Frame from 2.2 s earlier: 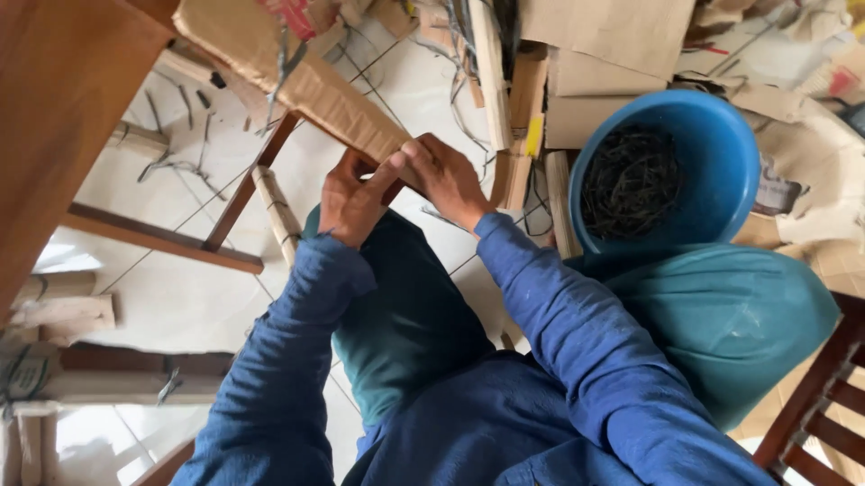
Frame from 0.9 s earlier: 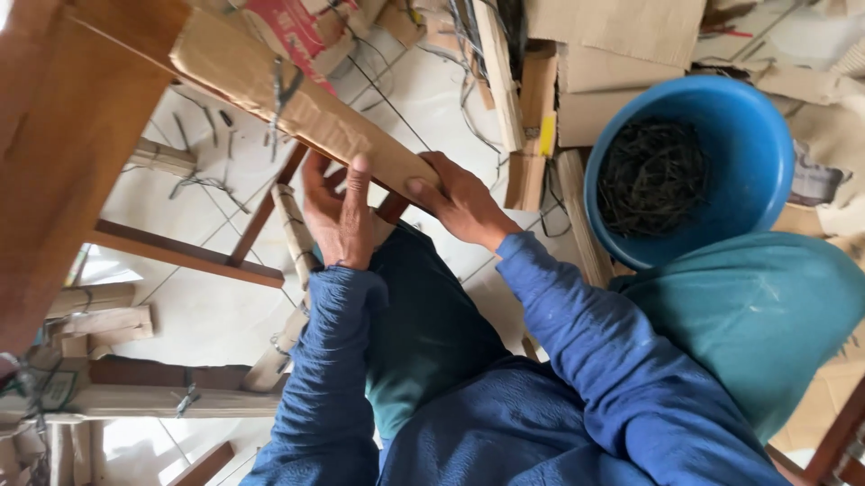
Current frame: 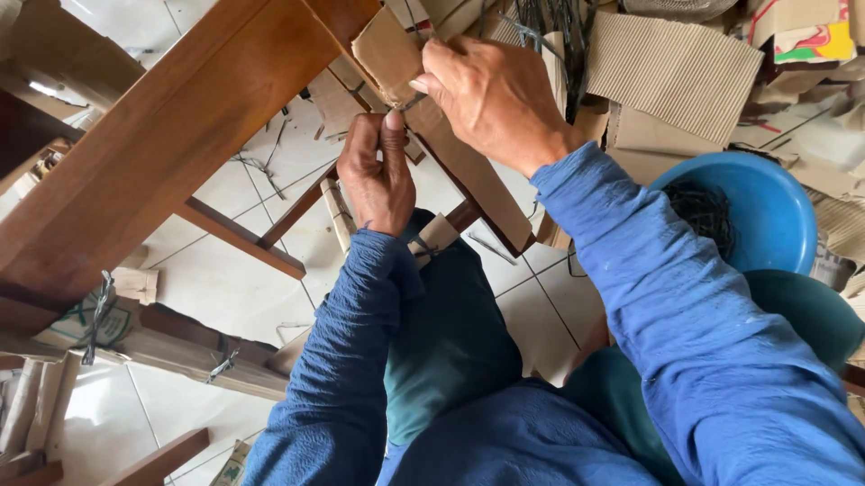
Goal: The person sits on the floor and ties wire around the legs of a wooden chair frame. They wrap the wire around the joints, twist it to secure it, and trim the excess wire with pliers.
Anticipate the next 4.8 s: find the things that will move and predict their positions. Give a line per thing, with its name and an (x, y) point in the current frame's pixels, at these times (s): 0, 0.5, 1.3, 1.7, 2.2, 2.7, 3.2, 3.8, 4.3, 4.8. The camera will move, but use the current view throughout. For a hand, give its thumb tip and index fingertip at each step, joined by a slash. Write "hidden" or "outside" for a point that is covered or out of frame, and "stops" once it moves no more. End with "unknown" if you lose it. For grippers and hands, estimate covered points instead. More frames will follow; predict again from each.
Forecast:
long brown cardboard sleeve: (439, 132) (413, 90) (436, 124) (427, 106) (438, 126) stops
knotted black plastic tie: (403, 103) (418, 90) (401, 98) (411, 103) stops
black plastic tie strip: hidden hidden hidden hidden hidden hidden (646, 234) (758, 166) (782, 121) (709, 158)
left hand: (392, 118)/(398, 145) (372, 107)/(387, 125) (356, 114)/(371, 111) (430, 110)/(396, 96) (406, 98)/(366, 73) (541, 274)/(541, 254) (546, 259)/(544, 257) (550, 259)/(545, 258) (586, 244)/(588, 242) (721, 154)/(739, 150)
right hand: (418, 76)/(440, 77) (364, 122)/(372, 133) (496, 184)/(488, 188) (470, 165)/(473, 171) (529, 198)/(503, 211) (601, 185)/(590, 186) (632, 228)/(633, 230) (821, 136)/(803, 147) outside/(838, 122) (733, 177)/(711, 202)

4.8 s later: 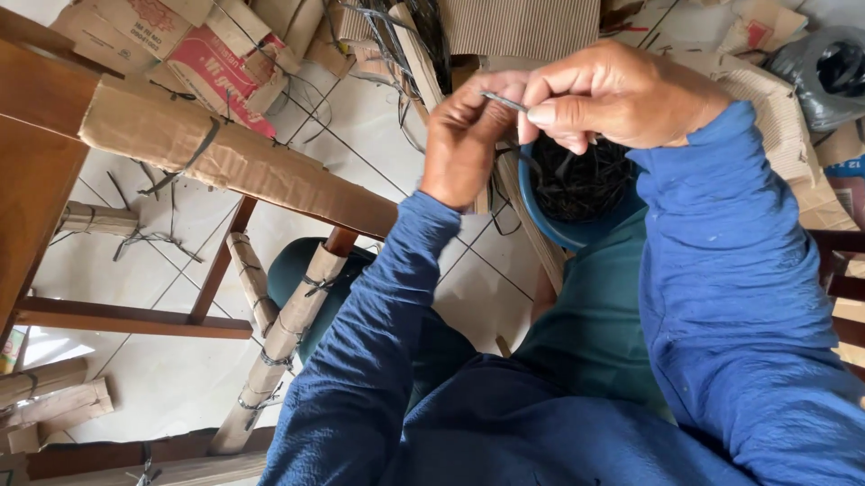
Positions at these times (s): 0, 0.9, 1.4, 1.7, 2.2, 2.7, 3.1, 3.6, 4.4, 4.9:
black plastic tie strip: (507, 103) (440, 95) (368, 153) (343, 120) (322, 220) (292, 170) (330, 160) (333, 156) (315, 184) (330, 175)
left hand: (516, 96)/(530, 86) (440, 91)/(433, 65) (259, 47)/(258, 42) (61, 92)/(58, 66) (227, 121)/(217, 92) (238, 191)/(213, 168) (291, 194)/(274, 157) (270, 213)/(285, 220) (308, 191)/(313, 189) (329, 190)/(329, 185)
right hand: (530, 116)/(529, 143) (446, 91)/(446, 91) (415, 190)/(409, 199) (495, 68)/(507, 95) (480, 54)/(460, 43) (374, 141)/(381, 173) (343, 158)/(326, 164) (355, 136)/(364, 155) (339, 201)/(356, 208) (368, 132)/(385, 141)

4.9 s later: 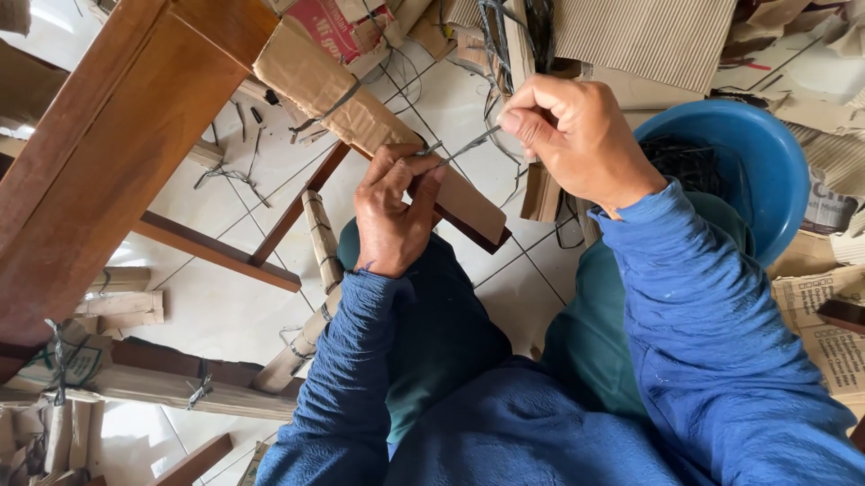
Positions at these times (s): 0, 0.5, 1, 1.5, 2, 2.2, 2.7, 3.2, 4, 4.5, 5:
black plastic tie strip: (446, 153) (440, 150) (434, 152) (418, 164) (416, 164) (408, 180) (406, 172) (399, 163) (392, 185) (401, 177) (391, 190)
left hand: (439, 166)/(439, 161) (441, 168)/(443, 166) (446, 172)/(448, 168) (402, 179)/(398, 176) (412, 182)/(401, 179) (401, 188)/(403, 181) (402, 181)/(406, 182) (400, 186)/(405, 191) (369, 186)/(371, 201) (366, 202)/(377, 210) (369, 186)/(381, 202)
right hand: (497, 119)/(507, 131) (518, 118)/(504, 91) (448, 151)/(440, 144) (442, 155)/(444, 169) (423, 180)/(427, 177) (417, 180)/(408, 161) (418, 167)/(418, 160) (410, 158)/(401, 145) (418, 164)/(418, 177) (431, 141)/(430, 154) (408, 179)/(414, 198)

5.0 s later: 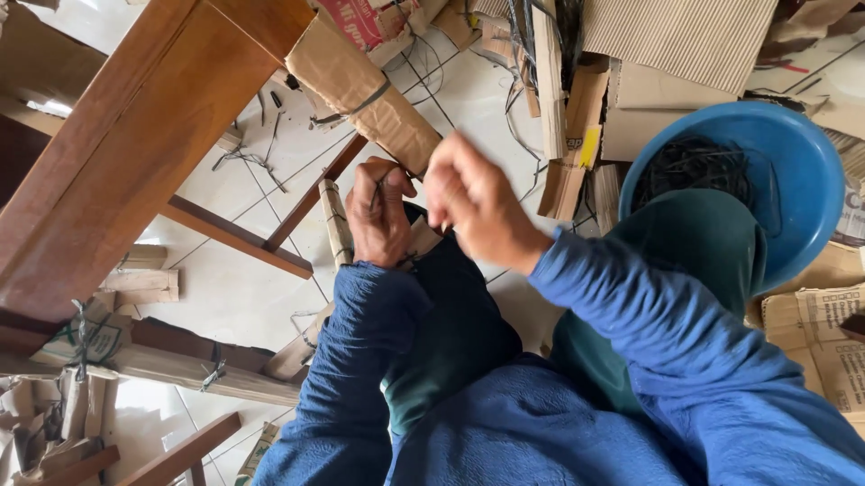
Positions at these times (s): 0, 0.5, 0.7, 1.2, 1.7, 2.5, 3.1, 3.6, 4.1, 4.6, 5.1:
black plastic tie strip: (414, 178) (429, 172) (418, 190) (422, 186) (429, 160) (429, 174) (429, 174) (426, 179) (428, 177) (421, 177) (418, 183)
left hand: (391, 173)/(402, 190) (399, 187)/(403, 199) (389, 188)/(398, 203) (402, 181)/(407, 189) (416, 174)/(415, 164) (419, 178)/(423, 186) (414, 181)/(420, 184) (411, 182)/(414, 183) (411, 192)/(406, 184) (407, 192)/(389, 184) (403, 190)/(384, 182)
right hand: (433, 167)/(437, 188) (396, 243)/(395, 261) (430, 193)/(434, 211) (453, 144)/(451, 161) (435, 182)/(446, 194) (442, 178)/(436, 174) (435, 179)/(444, 187) (423, 190)/(435, 190) (425, 177)/(444, 190) (427, 175)/(429, 181) (432, 175)/(438, 183)

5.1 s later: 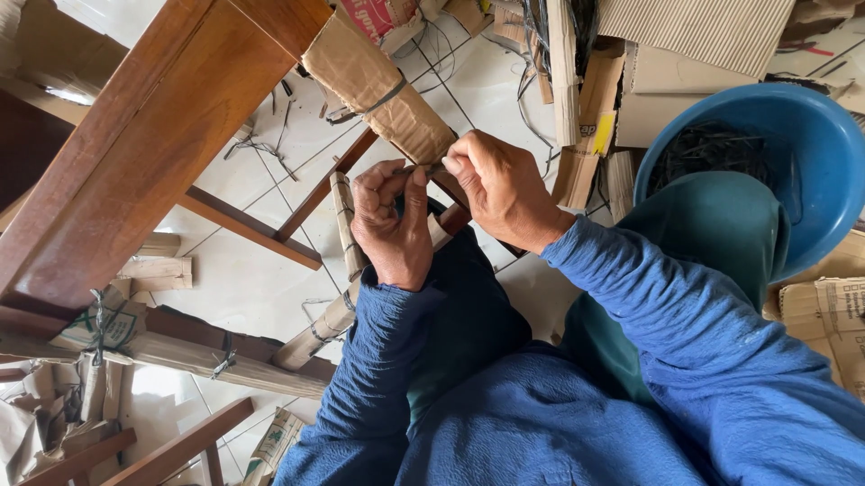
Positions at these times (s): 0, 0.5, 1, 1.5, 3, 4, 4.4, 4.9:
black plastic tie strip: (435, 165) (442, 159) (444, 157) (444, 156) (443, 161) (449, 155) (448, 155) (449, 172)
left hand: (420, 172)/(401, 164) (418, 170)/(398, 161) (418, 172)/(394, 161) (426, 180)/(388, 162) (427, 182)/(400, 182) (430, 174)/(434, 163) (428, 174)/(435, 169) (443, 203)/(439, 197)
right hand: (449, 157)/(455, 166) (446, 168)/(444, 182) (449, 178)/(436, 179) (444, 170)/(434, 169) (449, 143)/(445, 154) (448, 182)/(461, 213) (447, 181)/(460, 213) (492, 163)/(497, 141)

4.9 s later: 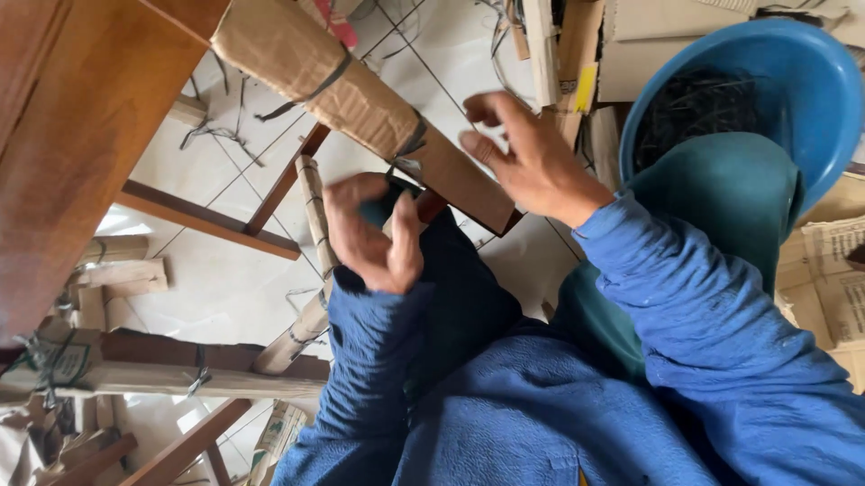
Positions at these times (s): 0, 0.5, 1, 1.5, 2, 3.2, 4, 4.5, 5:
long brown cardboard sleeve: (372, 113) (372, 118) (367, 135) (359, 150) (373, 142) stops
black plastic tie strip: hidden hidden hidden (679, 137) (740, 105) (514, 149) (488, 191) (487, 199) (485, 203)
left hand: (412, 193)/(405, 188) (474, 218)/(463, 220) (452, 198)/(479, 225) (431, 218)/(447, 219) (449, 215)/(469, 250) (478, 249)/(469, 253) (472, 238)/(465, 241) (450, 247)/(444, 256) (467, 249)/(468, 252)
right hand: (462, 141)/(467, 114) (461, 181)/(461, 170) (475, 187)/(468, 167) (671, 125)/(679, 136) (746, 56)/(742, 62) (562, 141)/(555, 150) (514, 182)/(517, 189) (493, 224)/(500, 227) (492, 230)/(497, 232)

